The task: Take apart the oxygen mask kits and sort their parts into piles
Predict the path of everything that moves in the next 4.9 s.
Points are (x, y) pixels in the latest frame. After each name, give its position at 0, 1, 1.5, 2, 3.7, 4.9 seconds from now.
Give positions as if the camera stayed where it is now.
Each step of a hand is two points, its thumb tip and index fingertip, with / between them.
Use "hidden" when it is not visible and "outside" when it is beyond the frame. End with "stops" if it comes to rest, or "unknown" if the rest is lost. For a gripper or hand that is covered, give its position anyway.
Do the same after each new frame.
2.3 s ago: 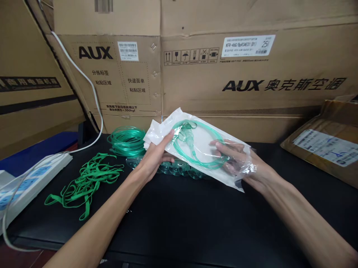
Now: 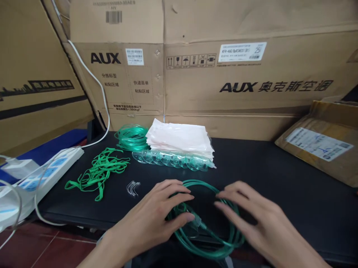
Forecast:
coiled green oxygen tube: (207, 220) (207, 207) (204, 210) (207, 207) (197, 160) (133, 132)
clear green oxygen mask: (186, 216) (196, 213) (194, 222) (170, 197) (153, 208) (167, 191)
green elastic strap: hidden hidden hidden (173, 203) (159, 217) (172, 199)
left hand: (191, 216)/(197, 198) (213, 212)/(208, 208) (196, 221)/(200, 219) (175, 177)/(177, 175) (161, 154)/(171, 146) (170, 204)/(173, 178)
right hand: (217, 201)/(212, 199) (218, 223)/(207, 210) (223, 215)/(215, 227) (226, 229)/(210, 205) (231, 152)/(218, 151) (191, 163)/(184, 159)

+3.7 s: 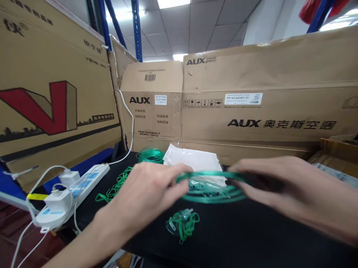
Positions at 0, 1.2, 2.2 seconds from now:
coiled green oxygen tube: (211, 187) (153, 154) (153, 154)
clear green oxygen mask: (180, 220) (181, 216) (216, 214)
green elastic strap: (185, 228) (187, 225) (215, 220)
left hand: (185, 178)/(192, 173) (185, 230)/(187, 202) (209, 222)/(213, 210)
right hand: (238, 183)/(228, 180) (205, 189)/(199, 185) (211, 218)/(212, 194)

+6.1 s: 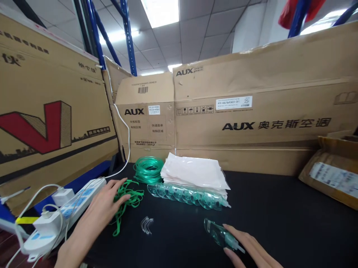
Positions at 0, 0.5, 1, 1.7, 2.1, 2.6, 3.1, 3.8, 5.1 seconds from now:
clear green oxygen mask: hidden (210, 218) (206, 225) (208, 230) (211, 230) (212, 228) (211, 228) (210, 229) (214, 231)
metal nose clip: hidden (196, 211) (194, 221) (198, 225) (200, 223) (201, 220) (200, 219) (199, 219) (199, 225)
left hand: (134, 189)/(133, 180) (194, 208)/(195, 220) (195, 214)/(203, 223) (197, 225)/(208, 222) (199, 221)/(202, 222) (204, 228)/(207, 232) (202, 227)/(205, 232) (202, 226)/(205, 231) (206, 236)/(206, 219)

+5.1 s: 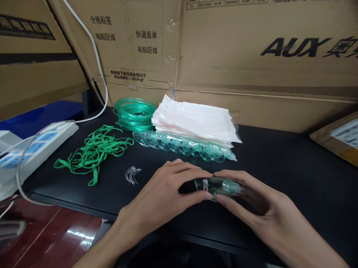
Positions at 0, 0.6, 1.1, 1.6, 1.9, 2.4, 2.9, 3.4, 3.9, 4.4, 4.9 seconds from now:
clear green oxygen mask: (220, 188) (223, 187) (226, 206) (235, 200) (254, 153) (229, 155) (223, 153) (238, 158) stops
metal nose clip: (205, 185) (206, 183) (135, 183) (132, 178) hidden hidden hidden hidden hidden hidden hidden
clear green oxygen mask: hidden hidden hidden hidden (143, 138) (143, 138) (143, 138) (144, 138) (145, 138) (113, 127) (191, 209)
left hand: (211, 194)/(214, 177) (213, 194)/(216, 174) (151, 184)/(147, 180) (147, 181)/(151, 163) (204, 158)/(209, 146) (213, 151)/(219, 145) (211, 150)/(217, 142) (181, 130)/(179, 125) (142, 129)/(139, 126) (117, 116)/(123, 119) (152, 191)/(159, 179)
right hand: (214, 193)/(212, 174) (219, 190)/(216, 177) (232, 213)/(229, 194) (244, 205)/(239, 189) (259, 157)/(255, 148) (236, 155)/(226, 146) (230, 155)/(219, 141) (236, 194)/(228, 173) (229, 200)/(219, 180) (229, 203)/(216, 184) (214, 216)/(206, 186)

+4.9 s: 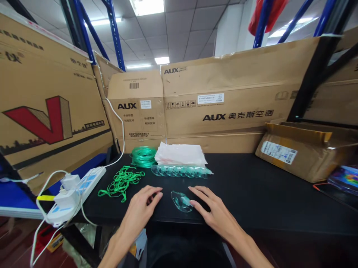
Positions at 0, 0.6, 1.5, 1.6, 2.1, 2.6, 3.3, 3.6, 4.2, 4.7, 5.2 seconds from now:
clear green oxygen mask: (181, 201) (182, 200) (186, 196) (188, 194) (187, 192) (187, 190) (187, 194) (188, 194) (185, 182) (188, 186) (187, 186)
metal nose clip: hidden (147, 196) (150, 186) (156, 184) (164, 194) (175, 186) (179, 191) (180, 190) (179, 180) (183, 183) (183, 184)
left hand: (160, 192)/(163, 190) (149, 189)/(150, 188) (153, 185)/(154, 189) (158, 184)/(159, 188) (165, 193)/(168, 195) (176, 185)/(177, 189) (181, 196)/(182, 190) (182, 193)/(179, 189) (181, 182)/(182, 185) (182, 186)/(184, 187) (180, 187)/(184, 186)
right hand: (192, 201)/(188, 188) (182, 203)/(178, 189) (190, 195)/(182, 186) (192, 194)/(183, 184) (186, 193)/(185, 184) (187, 190)/(186, 184) (183, 192)/(183, 187) (183, 191)/(183, 186) (184, 183)/(184, 177) (185, 184)/(187, 182) (185, 185)/(184, 181)

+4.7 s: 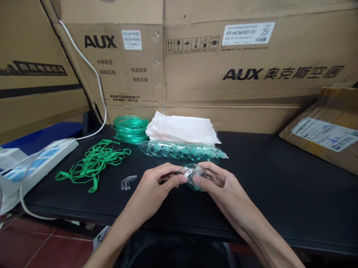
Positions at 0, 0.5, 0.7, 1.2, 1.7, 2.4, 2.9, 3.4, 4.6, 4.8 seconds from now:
clear green oxygen mask: (195, 178) (194, 178) (194, 178) (196, 181) (196, 184) (194, 187) (196, 183) (204, 175) (216, 187) (216, 186)
metal nose clip: (187, 172) (187, 174) (186, 175) (189, 179) (194, 176) (192, 178) (192, 171) (202, 169) (215, 179) (214, 178)
green elastic strap: hidden hidden hidden hidden hidden hidden hidden hidden (94, 119) (111, 96)
left hand: (185, 177)/(188, 178) (182, 177)/(188, 176) (178, 176)/(185, 175) (185, 178)/(186, 183) (185, 175)/(189, 181) (182, 176)/(187, 183) (184, 174)/(189, 176) (167, 168)/(174, 166) (85, 116)/(90, 119) (108, 100)/(111, 101)
right hand: (191, 176)/(193, 171) (191, 178)/(189, 169) (189, 179)/(188, 171) (191, 185)/(191, 180) (199, 172)/(197, 177) (197, 172)/(193, 180) (198, 164)/(192, 164) (203, 176)/(198, 164) (218, 184)/(206, 173) (217, 184)/(206, 173)

